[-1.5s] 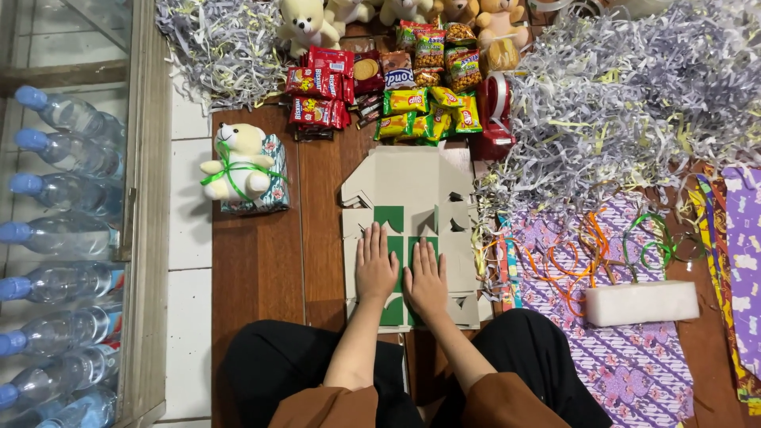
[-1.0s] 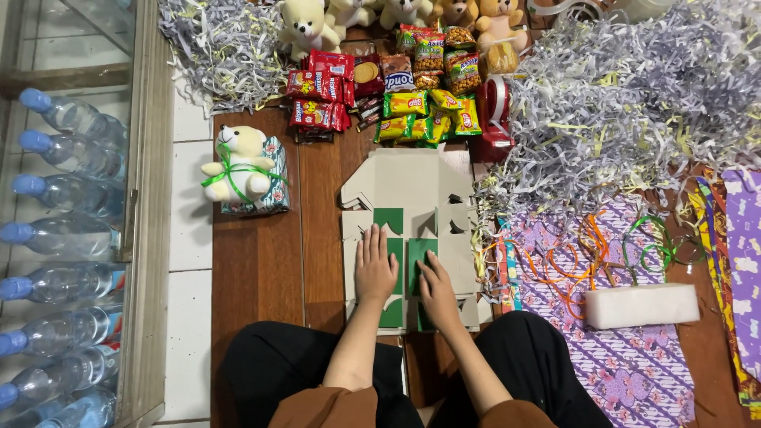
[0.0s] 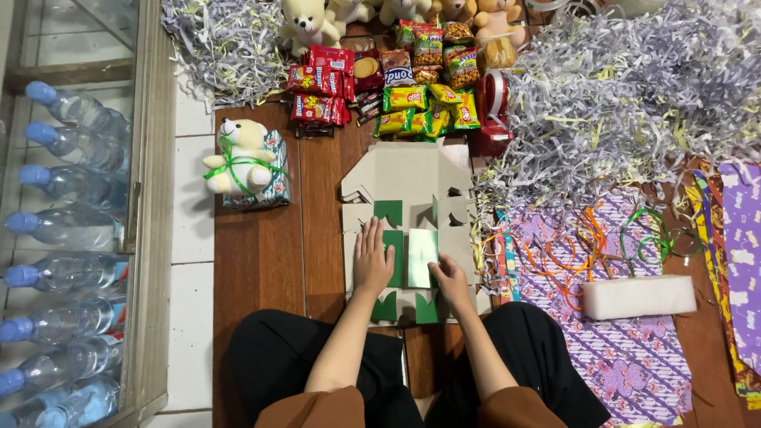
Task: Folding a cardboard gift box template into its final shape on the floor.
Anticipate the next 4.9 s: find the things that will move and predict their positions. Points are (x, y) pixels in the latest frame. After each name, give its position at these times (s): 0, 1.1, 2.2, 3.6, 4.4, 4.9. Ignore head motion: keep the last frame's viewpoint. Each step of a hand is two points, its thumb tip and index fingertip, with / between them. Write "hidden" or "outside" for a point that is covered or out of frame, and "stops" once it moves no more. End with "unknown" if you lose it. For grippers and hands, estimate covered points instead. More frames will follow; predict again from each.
right hand: (429, 265)/(436, 251) (430, 287)/(437, 277) (448, 216)/(460, 194) (401, 223)/(419, 200) (408, 205)/(420, 201) (413, 200)/(423, 177)

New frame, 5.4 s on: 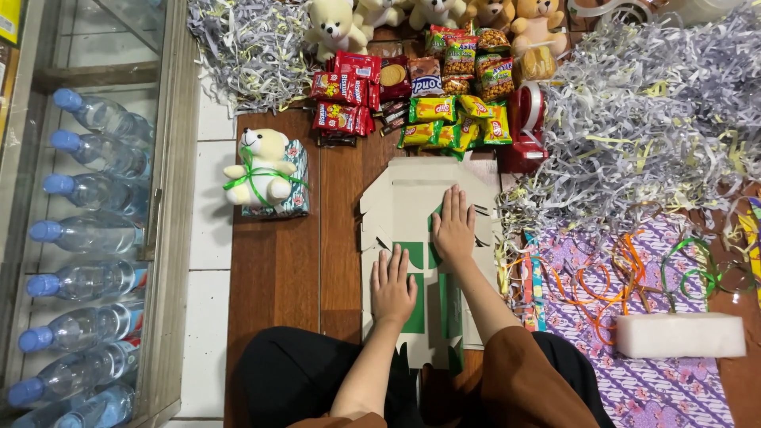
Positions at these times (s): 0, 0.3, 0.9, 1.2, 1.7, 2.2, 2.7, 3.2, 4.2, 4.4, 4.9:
left hand: (412, 276)/(407, 250) (412, 275)/(407, 249) (412, 275)/(407, 249) (412, 276)/(407, 250) (412, 277)/(407, 251) (376, 241)/(357, 222) (413, 244)/(411, 221) (431, 240)/(415, 216) (394, 232)/(394, 208) (396, 223)/(398, 207) (395, 234)/(402, 203)
right hand: (433, 215)/(448, 191) (434, 219)/(448, 195) (438, 240)/(442, 218) (418, 268)/(434, 242) stops

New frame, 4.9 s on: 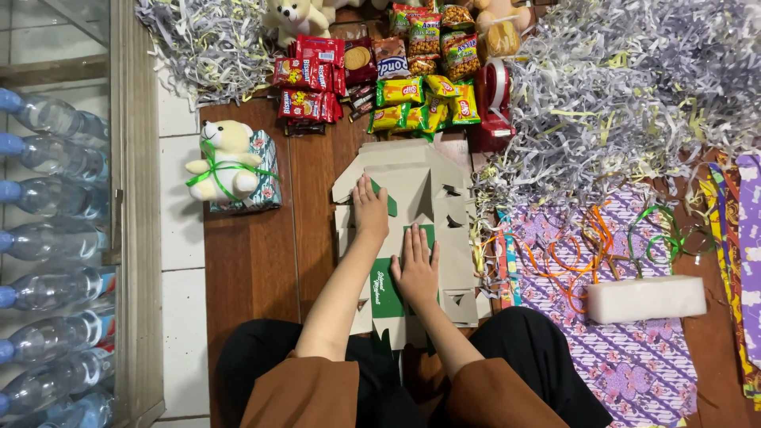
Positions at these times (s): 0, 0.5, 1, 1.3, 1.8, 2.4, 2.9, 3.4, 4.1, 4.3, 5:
left hand: (374, 221)/(379, 188) (341, 233)/(345, 213) (397, 261)/(388, 232) (398, 244)/(386, 219) (396, 243)/(387, 220) (399, 241)/(395, 219) (399, 239)/(396, 214) (399, 240)/(397, 214) (396, 241)/(393, 214) (396, 241)/(393, 214) (374, 265)/(366, 241)
right hand: (394, 256)/(408, 230) (395, 257)/(409, 231) (397, 258)/(409, 232) (397, 260)/(410, 233) (402, 259)/(410, 233) (453, 200)/(448, 187) (413, 199)/(425, 178) (415, 213)/(425, 189) (406, 261)/(415, 236) (406, 261)/(415, 236) (416, 261)/(416, 241)

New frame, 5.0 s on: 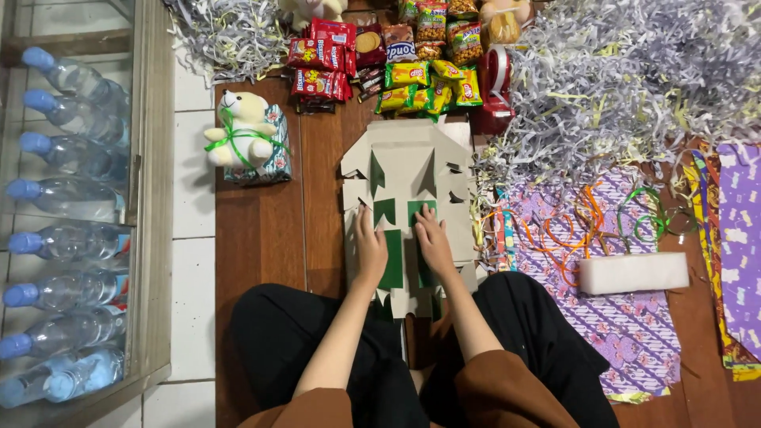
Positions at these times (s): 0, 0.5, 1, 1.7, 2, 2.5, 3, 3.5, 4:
left hand: (379, 228)/(372, 206) (379, 277)/(375, 263) (379, 271)/(371, 260) (399, 258)/(388, 222) (397, 249)/(388, 230) (386, 255)/(379, 239) (385, 255)/(369, 244) (405, 267)/(403, 237) (415, 280)/(401, 236)
right hand: (418, 227)/(418, 210) (436, 269)/(442, 257) (437, 266)/(448, 244) (438, 263)/(447, 220) (437, 249)/(444, 222) (442, 251)/(441, 236) (430, 262)/(437, 247) (436, 260)/(436, 243) (436, 249)/(430, 216)

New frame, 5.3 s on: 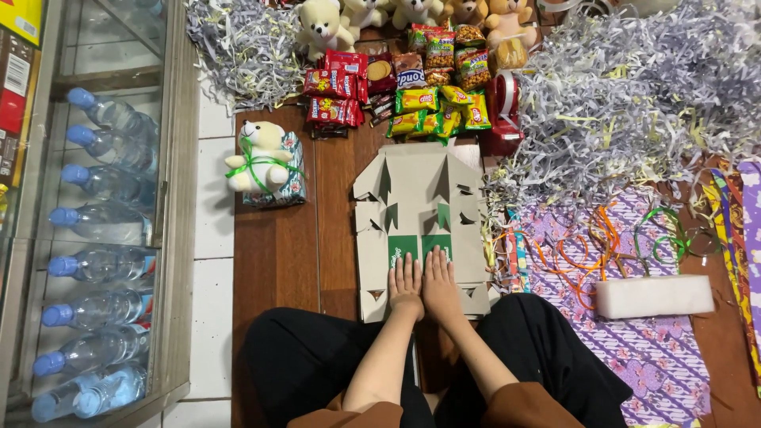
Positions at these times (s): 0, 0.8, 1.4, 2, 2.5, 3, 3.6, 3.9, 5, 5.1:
left hand: (417, 315)/(413, 263) (417, 302)/(415, 264) (431, 321)/(414, 265) (420, 317)/(413, 265) (428, 302)/(415, 266) (422, 300)/(412, 266) (389, 256)/(397, 252) (387, 217)/(378, 204) (394, 185)/(391, 195) (392, 186)/(390, 195)
right hand: (425, 279)/(429, 253) (437, 299)/(432, 286) (422, 261)/(425, 238) (427, 303)/(428, 269) (438, 295)/(427, 272) (443, 328)/(430, 300) (473, 228)/(464, 219) (442, 212)/(449, 199) (453, 184)/(453, 179) (452, 183)/(451, 179)

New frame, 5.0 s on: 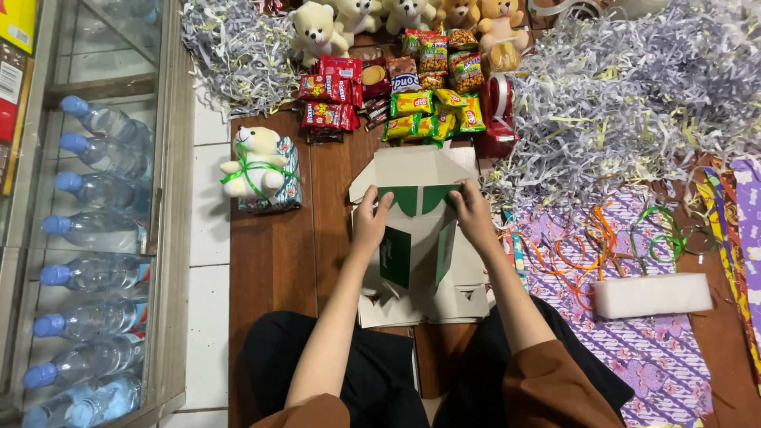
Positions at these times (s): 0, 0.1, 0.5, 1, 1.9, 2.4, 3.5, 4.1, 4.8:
left hand: (391, 194)/(388, 204) (390, 195)/(387, 203) (393, 214)/(378, 205) (394, 234)/(396, 204) (416, 223)/(399, 205) (377, 236)/(379, 218) (425, 279)/(413, 250) stops
right hand: (451, 192)/(451, 187) (450, 191)/(449, 186) (444, 200)/(446, 198) (434, 213)/(434, 191) (455, 276)/(455, 276) (452, 287)/(458, 276) (434, 213)/(446, 196) (422, 231)/(434, 207) (465, 256)/(455, 243)

